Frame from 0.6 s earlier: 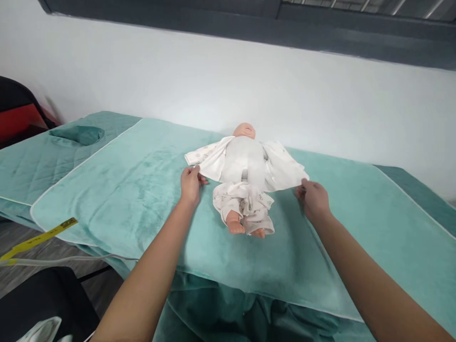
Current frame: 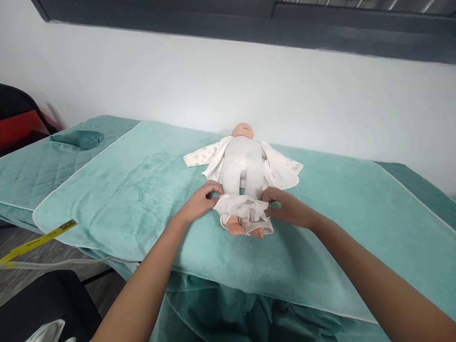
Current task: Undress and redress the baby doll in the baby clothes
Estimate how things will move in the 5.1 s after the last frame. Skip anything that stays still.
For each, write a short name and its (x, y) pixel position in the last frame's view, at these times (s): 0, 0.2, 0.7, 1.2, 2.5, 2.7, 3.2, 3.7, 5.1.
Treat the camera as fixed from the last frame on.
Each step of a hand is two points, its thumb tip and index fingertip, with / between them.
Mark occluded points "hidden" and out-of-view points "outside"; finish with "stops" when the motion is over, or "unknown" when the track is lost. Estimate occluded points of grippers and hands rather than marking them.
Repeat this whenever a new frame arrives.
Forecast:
white printed baby pants: (243, 210) (243, 208) (244, 211) (245, 193) (248, 186) stops
left hand: (219, 202)/(224, 198) (221, 197)/(222, 197) (220, 205)/(220, 205) (226, 168)/(222, 171) (228, 147)/(227, 152) (230, 147)/(229, 150) (224, 142)/(224, 145) (226, 161)/(227, 159) unknown
right hand: (264, 211)/(266, 208) (264, 206)/(268, 206) (269, 206)/(271, 208) (264, 171)/(266, 175) (257, 147)/(261, 151) (256, 146)/(257, 149) (258, 142)/(261, 147) (264, 158)/(264, 154) (262, 163)/(266, 164)

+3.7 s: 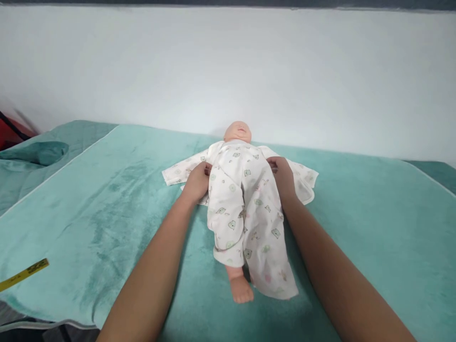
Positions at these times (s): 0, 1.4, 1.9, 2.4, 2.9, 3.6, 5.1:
white printed baby pants: (247, 204) (243, 211) (243, 208) (238, 211) (239, 213) (237, 209) (238, 206)
right hand: (265, 170)/(265, 165) (263, 180)/(269, 180) (258, 172)/(267, 170) (257, 175)/(262, 174) (262, 173)/(262, 172) (252, 146)/(256, 152) (251, 148)/(251, 147)

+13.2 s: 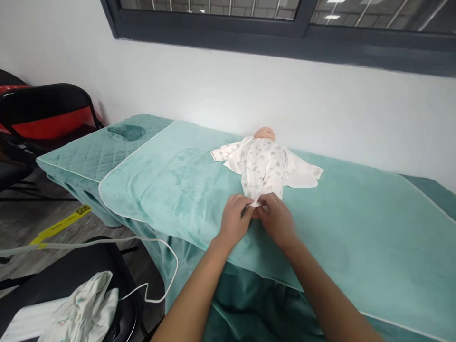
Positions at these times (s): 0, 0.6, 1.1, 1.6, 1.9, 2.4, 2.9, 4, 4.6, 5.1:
white printed baby pants: (263, 173) (269, 178) (269, 177) (272, 174) (277, 174) (283, 174) (288, 176) (266, 177) stops
left hand: (253, 207)/(255, 208) (249, 218)/(252, 207) (250, 222)/(256, 208) (270, 224)/(275, 209) (274, 223)/(276, 212) (274, 221)/(274, 213) (271, 225)/(277, 222) (234, 171)/(237, 167) (233, 163)/(228, 159) (238, 171)/(239, 169)
right hand: (261, 208)/(259, 208) (261, 225)/(256, 224) (280, 223)/(279, 213) (280, 222)/(278, 224) (284, 222)/(281, 224) (286, 226)/(283, 229) (289, 224)/(286, 232) (263, 182)/(258, 187) (284, 179)/(280, 173) (286, 189)/(280, 181)

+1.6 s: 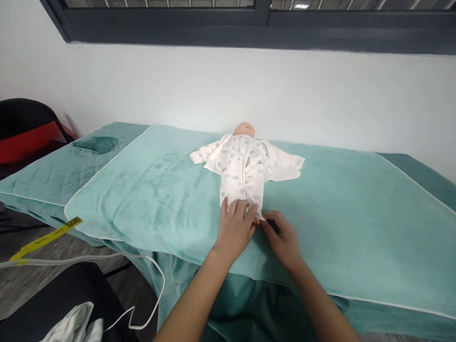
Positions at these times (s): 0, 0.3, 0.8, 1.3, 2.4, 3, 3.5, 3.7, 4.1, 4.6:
white printed baby pants: (243, 175) (246, 175) (249, 175) (252, 177) (242, 180) (245, 180) (245, 180) (249, 180) (245, 176) (249, 178)
left hand: (254, 224)/(258, 208) (258, 223)/(259, 212) (257, 222)/(256, 213) (255, 226)/(259, 222) (215, 173)/(218, 168) (213, 165)/(208, 161) (219, 172)/(221, 170) (224, 178)/(231, 174) (230, 178)/(232, 170) (228, 176)/(232, 168)
right hand: (263, 222)/(261, 223) (267, 222)/(265, 224) (269, 225)/(266, 229) (271, 224)/(270, 231) (244, 181)/(241, 186) (266, 175)/(262, 169) (270, 184)/(263, 177) (266, 189)/(256, 185) (253, 181)/(247, 180) (258, 182)/(255, 182)

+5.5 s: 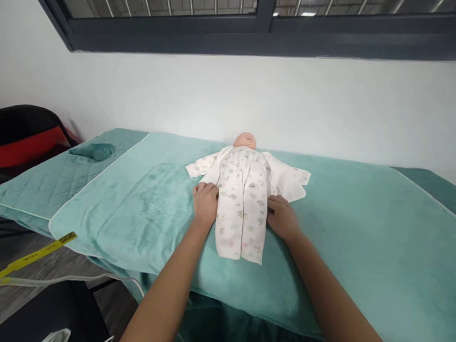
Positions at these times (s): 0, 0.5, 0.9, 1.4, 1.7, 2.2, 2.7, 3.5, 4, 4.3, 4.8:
left hand: (216, 193)/(219, 199) (205, 179)/(203, 180) (203, 179)/(201, 179) (207, 177)/(204, 179) (224, 168)/(222, 171) (238, 145)/(239, 151) (242, 145)/(242, 149) (244, 144)/(245, 144) stops
right hand: (268, 209)/(263, 214) (293, 191)/(300, 189) (258, 172)/(255, 170) (260, 196)/(260, 190) (262, 196)/(261, 199) (254, 154)/(256, 159) (250, 148)/(251, 152) (249, 145)/(247, 145) (244, 149)/(240, 151) (247, 148)/(247, 147) (246, 149)/(247, 146)

